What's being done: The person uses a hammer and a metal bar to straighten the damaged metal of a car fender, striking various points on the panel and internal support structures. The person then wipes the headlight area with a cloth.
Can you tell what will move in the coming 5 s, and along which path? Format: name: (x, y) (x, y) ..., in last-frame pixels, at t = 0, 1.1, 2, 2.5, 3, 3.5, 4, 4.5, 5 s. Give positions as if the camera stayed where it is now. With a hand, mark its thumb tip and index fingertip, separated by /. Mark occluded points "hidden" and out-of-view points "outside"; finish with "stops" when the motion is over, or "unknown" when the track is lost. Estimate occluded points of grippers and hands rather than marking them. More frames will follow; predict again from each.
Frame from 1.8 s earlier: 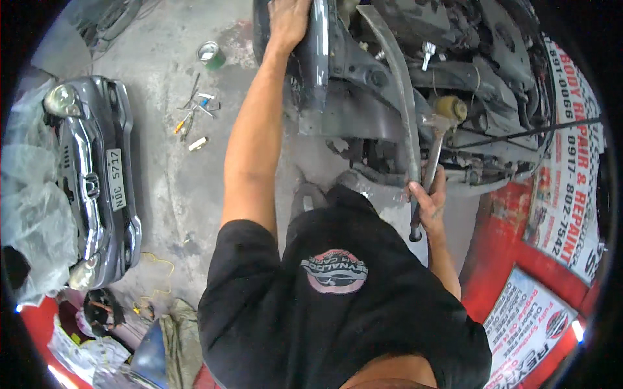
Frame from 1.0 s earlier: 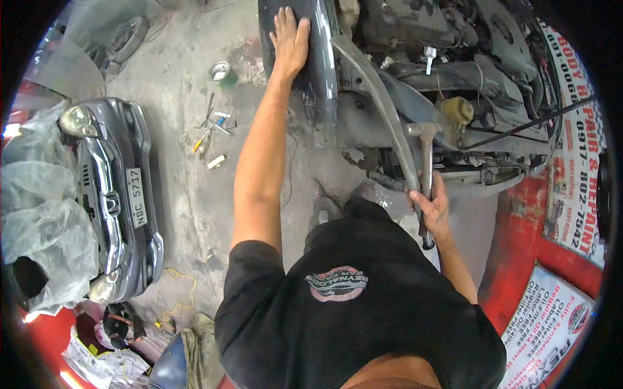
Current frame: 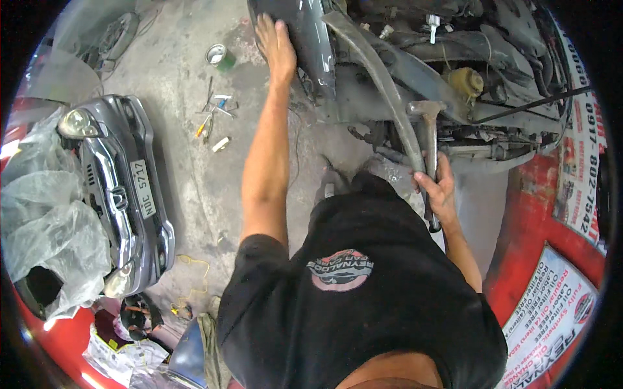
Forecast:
hammer and curved metal bar: (420, 141) (415, 201) (427, 259) (441, 263) (476, 250) (501, 240) (493, 235) (516, 223) (514, 232)
left hand: (276, 26)/(262, 19) (272, 73)/(272, 66) (418, 192)/(414, 190) (507, 209)/(504, 205) (516, 200)/(513, 197) (536, 173)/(534, 167) (550, 83)/(548, 69) (543, 108)/(543, 96) (547, 76)/(547, 64)
right hand: (416, 170)/(422, 153) (421, 224)/(428, 206) (424, 262)/(422, 264) (440, 263)/(437, 264) (445, 249)/(443, 250) (501, 241)/(499, 241) (493, 235)/(490, 238) (517, 223)/(515, 224) (515, 232)/(512, 232)

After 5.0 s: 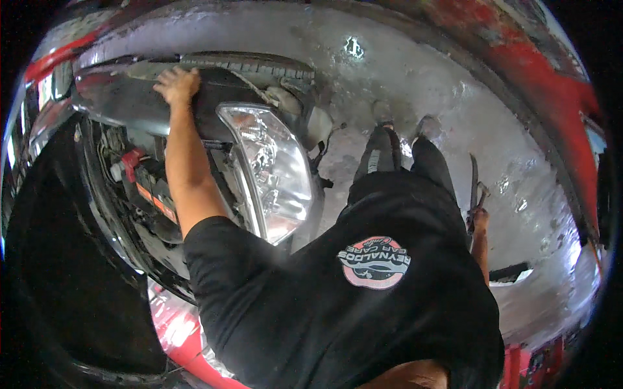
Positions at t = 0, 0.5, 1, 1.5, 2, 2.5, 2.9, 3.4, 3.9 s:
hammer and curved metal bar: (476, 201) (478, 194) (476, 201) (475, 185) (484, 147) (436, 116) (375, 191) (321, 246) (307, 265)
left hand: (193, 67)/(171, 67) (265, 76)/(244, 62) (192, 63)/(171, 62) (249, 68)/(229, 59) (352, 185)/(348, 183) (390, 248)/(393, 244) (386, 275)/(386, 270) (372, 280)/(369, 275) (369, 296)/(368, 290)
right hand: (478, 203)/(474, 204) (480, 194)/(475, 196) (477, 205)/(474, 206) (475, 192)/(472, 193) (484, 157)/(487, 156) (450, 114)/(452, 110) (378, 195)/(379, 186) (321, 246)/(316, 240) (308, 267)/(308, 260)

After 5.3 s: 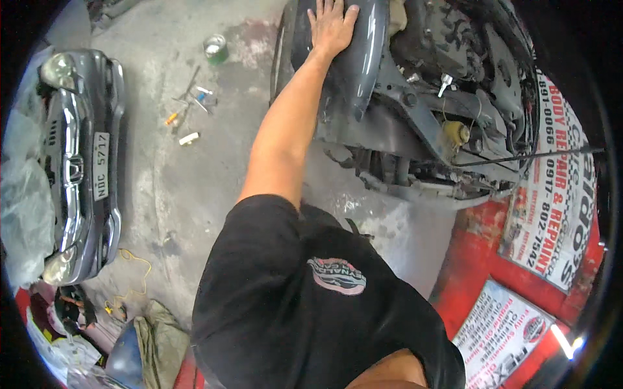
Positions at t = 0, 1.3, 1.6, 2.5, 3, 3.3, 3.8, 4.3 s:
hammer and curved metal bar: (357, 230) hidden hidden hidden (318, 267) (314, 263) (331, 261) (337, 263)
left hand: (353, 15)/outside (337, 16)/outside (312, 62)/(296, 57) (303, 68)/(316, 75) (300, 66)/(315, 71) (294, 68)/(304, 73) (294, 76)/(301, 79) (301, 117)/(299, 116)
right hand: (368, 243)/(369, 238) (339, 256)/(340, 253) (343, 258)/(345, 256) (321, 280)/(322, 277) (316, 279)/(316, 275) (311, 271)/(311, 270) (330, 266)/(329, 266) (336, 268)/(334, 266)

